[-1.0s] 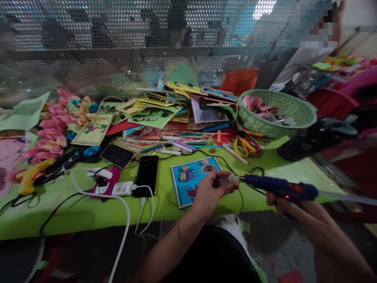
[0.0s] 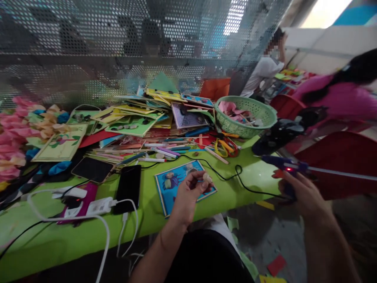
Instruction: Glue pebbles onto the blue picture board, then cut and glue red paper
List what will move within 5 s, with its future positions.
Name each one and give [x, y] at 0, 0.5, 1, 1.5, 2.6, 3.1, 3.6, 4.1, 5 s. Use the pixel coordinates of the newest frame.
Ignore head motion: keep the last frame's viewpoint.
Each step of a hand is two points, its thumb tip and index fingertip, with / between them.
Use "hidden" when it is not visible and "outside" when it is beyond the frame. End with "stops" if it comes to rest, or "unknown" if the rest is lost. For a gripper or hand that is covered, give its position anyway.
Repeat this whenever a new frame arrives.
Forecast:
blue hot glue gun: [263, 177] [265, 170] stops
small tan pebble: [207, 179] [211, 181] [216, 188] [207, 192] [174, 179] stops
left hand: [211, 181]/[205, 174] [216, 184]/[210, 176] [221, 191]/[216, 184] [210, 196]/[210, 185] [169, 228]/[170, 221] stops

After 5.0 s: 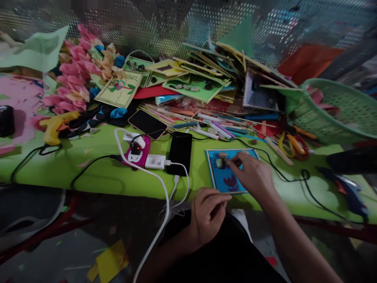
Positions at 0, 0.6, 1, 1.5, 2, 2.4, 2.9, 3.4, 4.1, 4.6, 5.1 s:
round flat gray pebble: hidden hidden hidden hidden hidden [225, 131] [234, 139] [255, 121] [249, 123] [248, 123] [255, 123]
left hand: [223, 203]/[231, 199] [221, 198]/[231, 195] [228, 177]/[237, 172] [218, 147]/[223, 145] [216, 150]/[223, 147] [219, 146]/[220, 144] [243, 142]/[229, 136] [232, 115]/[234, 109] [254, 119]/[241, 126] [253, 120]/[242, 125] [258, 124]/[249, 124]
right hand: [229, 160]/[234, 164] [233, 160]/[237, 164] [297, 170]/[294, 175] [277, 148]/[267, 147] [214, 132]/[207, 131] [228, 128]/[218, 130] [240, 138]/[231, 135] [260, 120]/[254, 119] [252, 127]/[249, 132] [255, 125]/[250, 118] [257, 123]/[255, 125]

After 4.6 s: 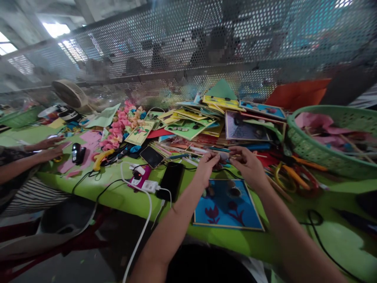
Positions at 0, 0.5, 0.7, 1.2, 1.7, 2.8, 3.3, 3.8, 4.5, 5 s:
round flat gray pebble: [224, 156] [228, 156] [229, 159] [227, 159] [230, 161] [228, 159] [226, 159] [223, 158] [228, 174] [217, 213]
left hand: [223, 154]/[220, 158] [228, 158]/[226, 157] [230, 160]/[225, 157] [229, 158]/[225, 157] [234, 163]/[229, 160] [228, 158]/[223, 157] [231, 163]/[228, 154] [226, 156]/[221, 157] [218, 163]/[217, 168] [183, 205]/[191, 212]
right hand: [229, 158]/[228, 151] [227, 157]/[233, 158] [230, 154]/[232, 160] [234, 151]/[235, 159] [233, 153]/[236, 159] [234, 152]/[233, 157] [228, 156]/[231, 160] [224, 161]/[225, 157] [228, 177]/[228, 171] [220, 218]/[217, 211]

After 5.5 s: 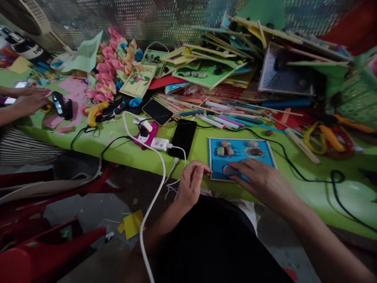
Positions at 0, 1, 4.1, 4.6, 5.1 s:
round flat gray pebble: [229, 171] [230, 170] [227, 149] stops
left hand: [201, 167]/[209, 172] [228, 173]/[232, 167] [223, 147]/[231, 143] stops
right hand: [233, 175]/[230, 167] [260, 189]/[253, 182] unknown

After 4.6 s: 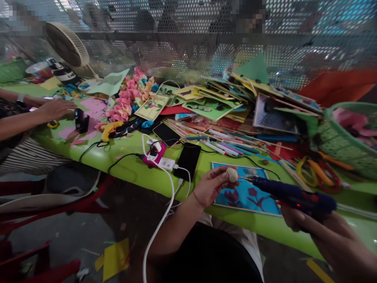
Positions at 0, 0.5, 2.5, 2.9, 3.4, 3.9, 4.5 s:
blue hot glue gun: [295, 197] [294, 195] hidden [288, 193] [285, 189] [285, 192] [286, 194]

